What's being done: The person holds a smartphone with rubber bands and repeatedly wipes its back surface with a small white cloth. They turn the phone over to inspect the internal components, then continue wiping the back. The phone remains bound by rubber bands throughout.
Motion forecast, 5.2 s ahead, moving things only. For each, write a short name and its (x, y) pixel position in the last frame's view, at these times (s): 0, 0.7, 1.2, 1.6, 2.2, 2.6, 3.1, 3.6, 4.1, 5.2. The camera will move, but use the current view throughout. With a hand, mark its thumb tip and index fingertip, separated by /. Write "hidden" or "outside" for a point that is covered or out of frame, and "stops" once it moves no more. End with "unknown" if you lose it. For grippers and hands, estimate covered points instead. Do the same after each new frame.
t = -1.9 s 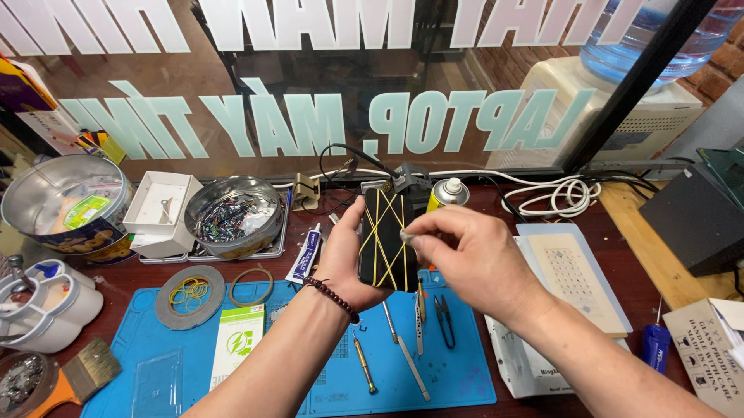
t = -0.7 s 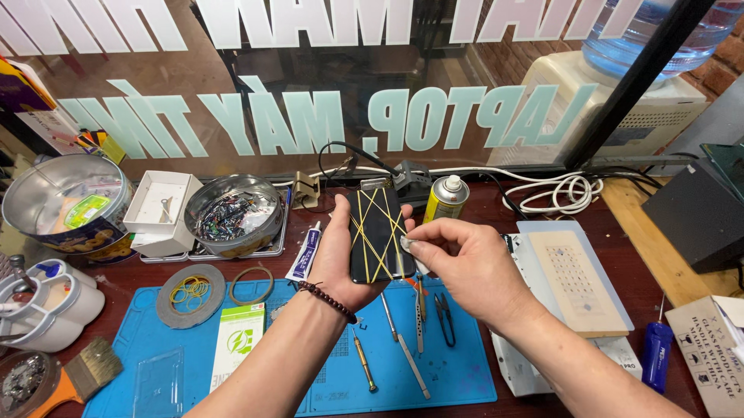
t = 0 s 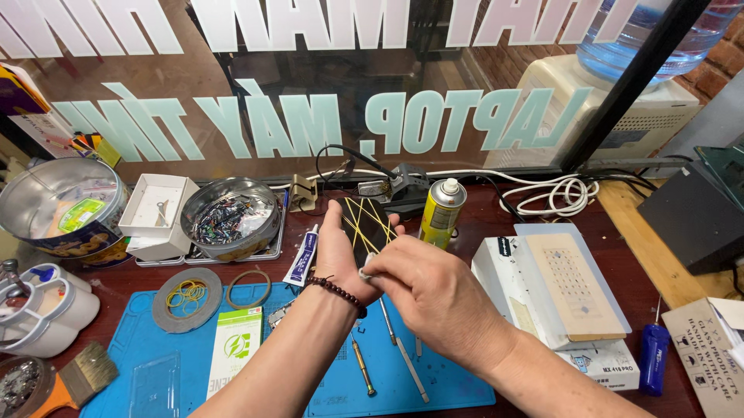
black smartphone bound with yellow rubber bands: (367, 232) (395, 259) (397, 269) (401, 277) (395, 292) (316, 274) (315, 321) (379, 268) (385, 278) (398, 282)
small white cloth: (367, 269) (437, 203) (433, 219) (409, 227) (432, 233) (435, 280) (376, 270) hidden hidden hidden
left hand: (330, 199)/(383, 207) (368, 197)/(426, 223) (375, 212)/(429, 237) (388, 216)/(432, 242) (379, 229)/(434, 253) (291, 226)/(340, 235) (292, 268)/(311, 297) (344, 235)/(356, 237) (340, 232)/(348, 240) (356, 237)/(360, 241)
right hand: (379, 276)/(374, 270) (439, 206)/(436, 203) (443, 218)/(439, 211) (419, 223)/(417, 218) (438, 232)/(431, 229) (435, 276)/(434, 276) (398, 279)/(399, 272) (397, 266)/(383, 267) (404, 277)/(390, 277) (418, 280)/(402, 277)

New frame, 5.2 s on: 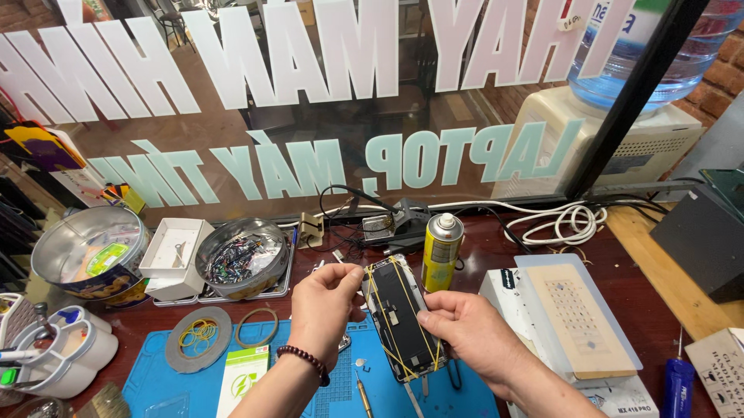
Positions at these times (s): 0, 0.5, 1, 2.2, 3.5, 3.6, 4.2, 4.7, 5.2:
black smartphone bound with yellow rubber bands: (402, 317) (427, 313) (424, 312) (394, 277) (425, 259) (427, 262) (425, 269) (400, 265) (399, 266)
left hand: (359, 272)/(363, 276) (386, 268)/(390, 273) (383, 265)/(388, 270) (396, 252)/(370, 247) (362, 246)/(372, 244) (366, 249)/(374, 247) (365, 255)/(374, 253) (395, 267)/(414, 258) (401, 255)/(410, 263)
right hand: (421, 315)/(406, 312) (445, 313)/(431, 309) (441, 309)/(431, 311) (408, 312)/(413, 280) (436, 313)/(467, 238) (439, 317)/(471, 245) (437, 321)/(462, 249) (413, 316)/(428, 270) (406, 327)/(414, 264)

